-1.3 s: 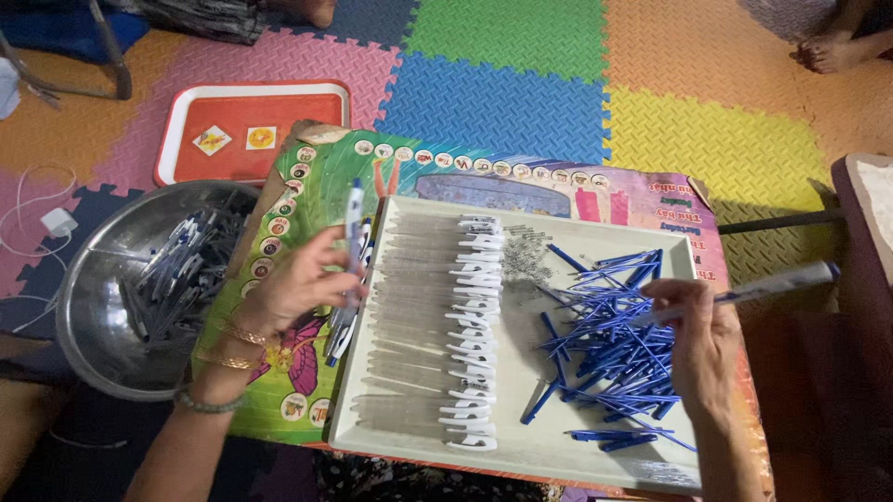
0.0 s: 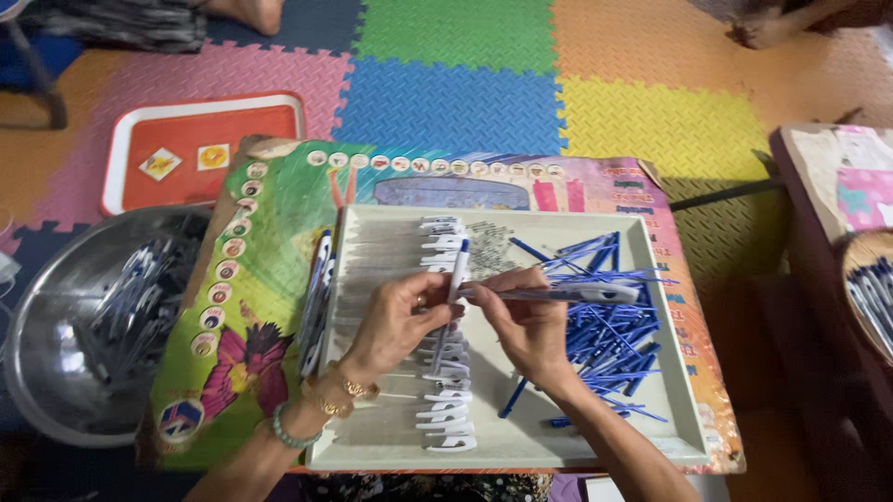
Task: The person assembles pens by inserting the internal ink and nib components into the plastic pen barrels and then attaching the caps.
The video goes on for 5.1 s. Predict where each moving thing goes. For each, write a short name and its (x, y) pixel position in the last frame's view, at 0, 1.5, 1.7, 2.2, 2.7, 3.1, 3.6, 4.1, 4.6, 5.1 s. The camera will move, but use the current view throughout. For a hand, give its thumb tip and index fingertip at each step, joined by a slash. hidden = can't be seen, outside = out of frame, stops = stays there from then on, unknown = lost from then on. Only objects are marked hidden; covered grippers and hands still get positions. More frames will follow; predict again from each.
clear pen with white grip and blue button: (558, 294) (535, 262) (593, 223) (589, 290) (607, 244) (658, 256) (685, 275) (663, 296) (660, 292) (668, 300)
clear pen with white clip: (451, 300) (456, 353) (459, 352) (447, 354) (431, 345) (426, 333) (420, 317) hidden hidden hidden
blue ink refill: hidden hidden (511, 302) (485, 308) (513, 293) hidden hidden hidden hidden hidden
left hand: (463, 312)/(464, 287) (469, 359)/(488, 320) (465, 371)/(484, 326) (446, 376)/(464, 323) (430, 364)/(452, 319) (447, 311)/(448, 315) (419, 330)/(418, 324) (411, 350)/(419, 330) (321, 306)/(310, 284) (322, 301)/(327, 260)
right hand: (473, 291)/(487, 292) (498, 295)/(493, 304) (560, 241)/(546, 268) (575, 313)/(578, 314) (575, 260)/(566, 262) (626, 266)/(616, 271) (649, 282)/(637, 291) (638, 306)/(637, 294) (631, 305)/(622, 298) (656, 292)/(614, 300)

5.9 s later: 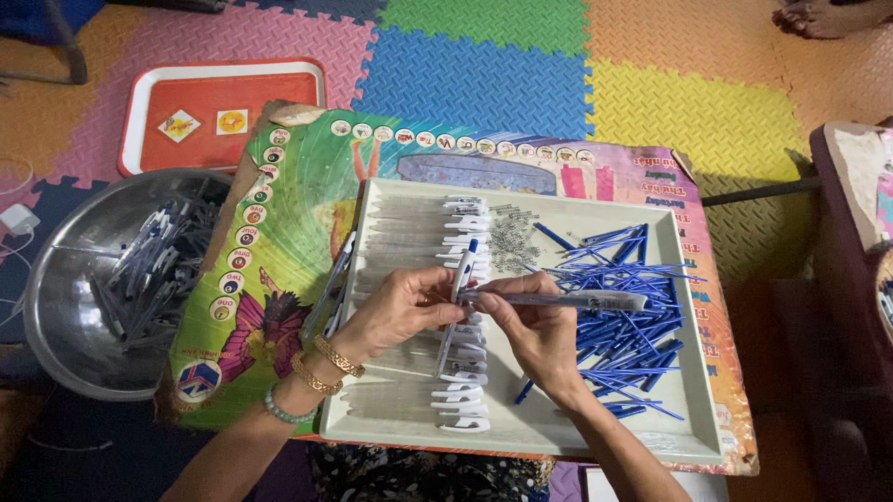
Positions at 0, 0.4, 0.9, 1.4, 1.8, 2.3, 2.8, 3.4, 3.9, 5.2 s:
clear pen with white grip and blue button: (558, 300) (564, 304) (506, 395) (560, 244) (708, 250) (593, 231) (612, 280) (610, 284) (693, 274) (694, 318)
clear pen with white clip: (455, 304) (458, 306) (455, 303) (475, 324) (456, 322) (469, 307) (453, 331) (433, 360) hidden hidden
left hand: (470, 313)/(474, 286) (474, 314)/(475, 292) (468, 304)/(473, 289) (485, 335)/(494, 318) (458, 335)/(471, 318) (465, 318)/(479, 303) (476, 272)/(478, 274) (436, 380)/(447, 353) (524, 305)/(531, 284) (343, 293)/(334, 281)
right hand: (479, 298)/(490, 292) (487, 294)/(494, 294) (471, 330)/(469, 330) (526, 269)/(519, 289) (661, 262)/(640, 297) (558, 256)/(544, 269) (593, 277)/(586, 277) (584, 283)/(576, 280) (637, 271)/(616, 275) (674, 335)/(688, 325)

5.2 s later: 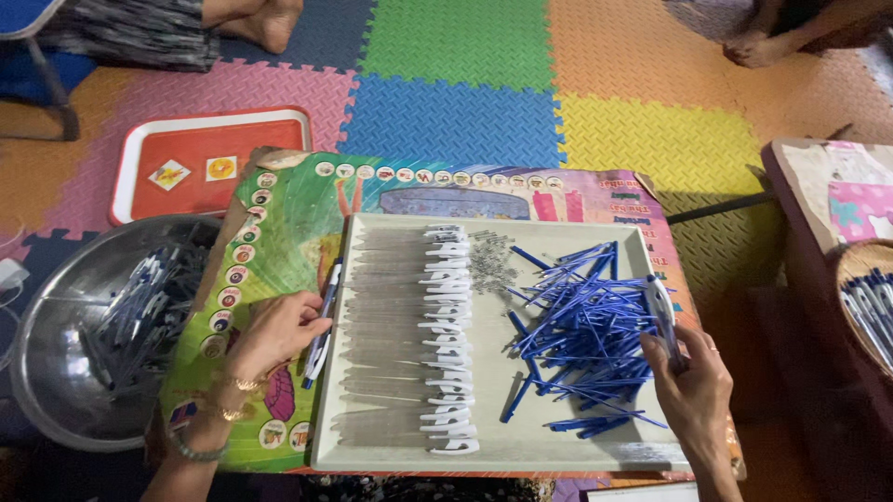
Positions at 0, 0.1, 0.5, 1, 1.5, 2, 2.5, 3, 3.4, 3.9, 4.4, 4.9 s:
clear pen with white grip and blue button: (664, 323) (667, 313) (651, 297) (528, 291) (531, 296) (492, 389) (508, 249) (654, 258) (579, 276) (659, 295) (638, 308) (630, 306)
clear pen with white clip: (326, 300) (326, 307) (329, 292) (412, 312) (430, 312) (435, 306) (450, 346) (443, 356) (470, 369) (410, 324) (409, 343) (407, 361)
blue ink refill: hidden hidden hidden hidden hidden hidden hidden (487, 295) (519, 317) hidden hidden hidden
left hand: (331, 323)/(322, 312) (329, 322)/(321, 313) (334, 313)/(337, 265) (421, 322)/(433, 292) (449, 325)/(454, 289) (454, 325)/(458, 300) (459, 365)/(475, 322) (438, 390)/(467, 322) (463, 397)/(495, 340) (428, 338)/(434, 333) (445, 282)/(441, 278) (421, 378)/(428, 356)
right hand: (647, 342)/(661, 331) (649, 333)/(648, 343) (595, 294)/(565, 310) (453, 299)/(460, 294) (457, 300)/(463, 294) (451, 334)/(446, 329) (483, 278)/(484, 296) (619, 284)/(603, 306) (542, 304)/(527, 286) (637, 313)/(628, 322) (624, 316)/(633, 309) (612, 319)/(609, 312)

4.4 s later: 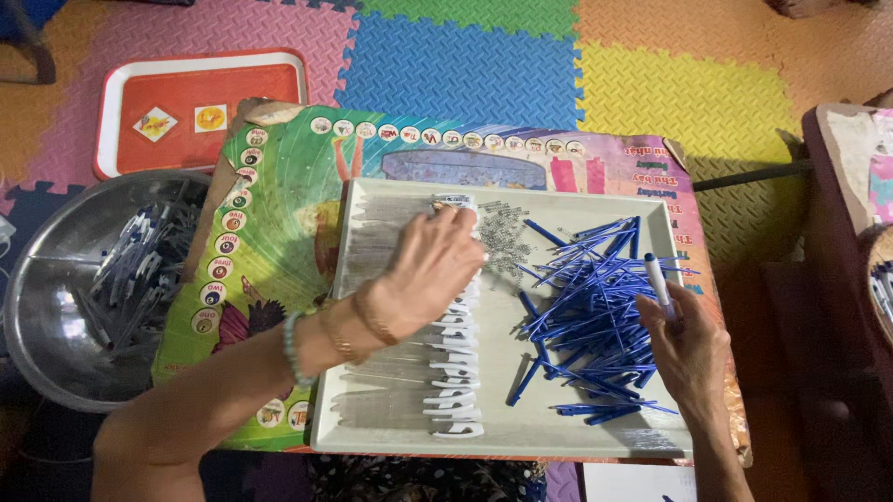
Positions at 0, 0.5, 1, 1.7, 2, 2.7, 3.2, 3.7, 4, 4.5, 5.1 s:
clear pen with white grip and blue button: (660, 293) (652, 292) (650, 290) (654, 294) (649, 294) (685, 284) (612, 308) (574, 287) (566, 290) (567, 296) (565, 329)
clear pen with white clip: (415, 326) (413, 344) hidden hidden hidden hidden hidden hidden hidden hidden hidden
clear pen with white clip: (317, 328) (317, 328) (318, 325) (274, 258) (277, 254) (261, 288) (379, 292) (446, 306) (453, 314) (460, 312) (471, 312)
left hand: (454, 258)/(449, 254) (425, 357)/(433, 336) (324, 306)/(317, 268) (256, 299)/(262, 268) (327, 329)/(335, 290) (264, 289)/(274, 289) (386, 301)/(394, 287) (448, 306)/(470, 283) (457, 308)/(481, 290) (468, 314)/(485, 287) (479, 317)/(494, 294)
right hand: (644, 302)/(653, 293) (631, 306)/(628, 296) (629, 307)/(620, 300) (634, 315)/(623, 308) (631, 315)/(621, 308) (654, 309)/(625, 335) (551, 310)/(539, 314) (517, 287)/(520, 282) (504, 289)/(509, 284) (502, 296)/(507, 291) (516, 312)/(520, 314)

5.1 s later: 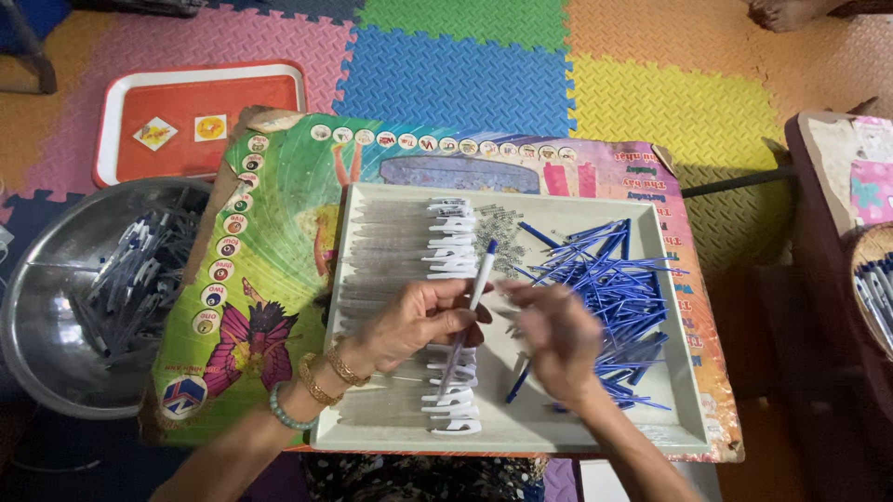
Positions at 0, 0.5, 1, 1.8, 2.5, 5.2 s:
clear pen with white grip and blue button: (561, 328) (617, 209) (662, 289) (587, 227) (699, 247) hidden
clear pen with white clip: (469, 314) (487, 345) (466, 318) (480, 283) (491, 255) hidden
blue ink refill: hidden (537, 295) (520, 268) hidden hidden hidden
left hand: (477, 319)/(492, 297) (486, 362)/(510, 325) (456, 334)/(480, 300) (465, 256)/(470, 260) (498, 269)/(497, 263) (205, 301)/(212, 243)
right hand: (513, 312)/(517, 315) (580, 232)/(573, 255) (622, 299)/(636, 298) (569, 237)/(562, 234) (656, 267)/(644, 277) unknown

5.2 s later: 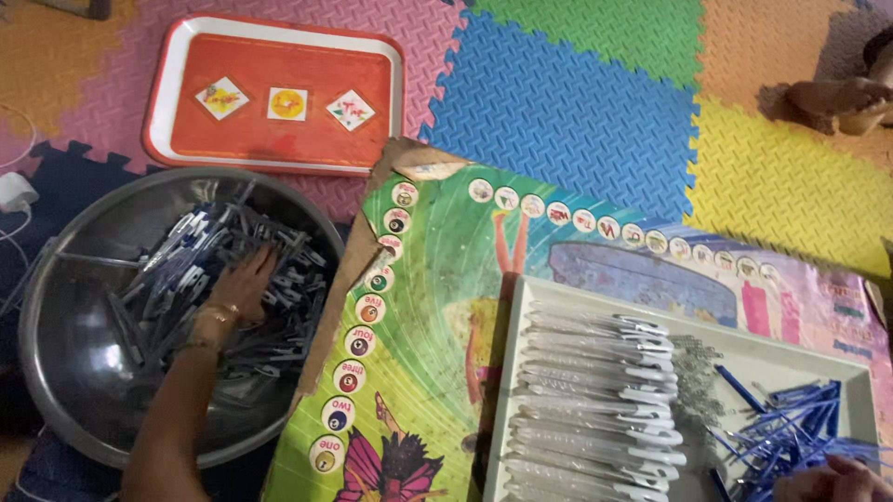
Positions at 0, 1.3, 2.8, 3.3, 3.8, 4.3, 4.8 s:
bunch of clear pens: (258, 272) (235, 317) outside stops
left hand: (260, 313)/(279, 249) (235, 351)/(200, 339) (436, 501)/(399, 436) outside outside outside outside

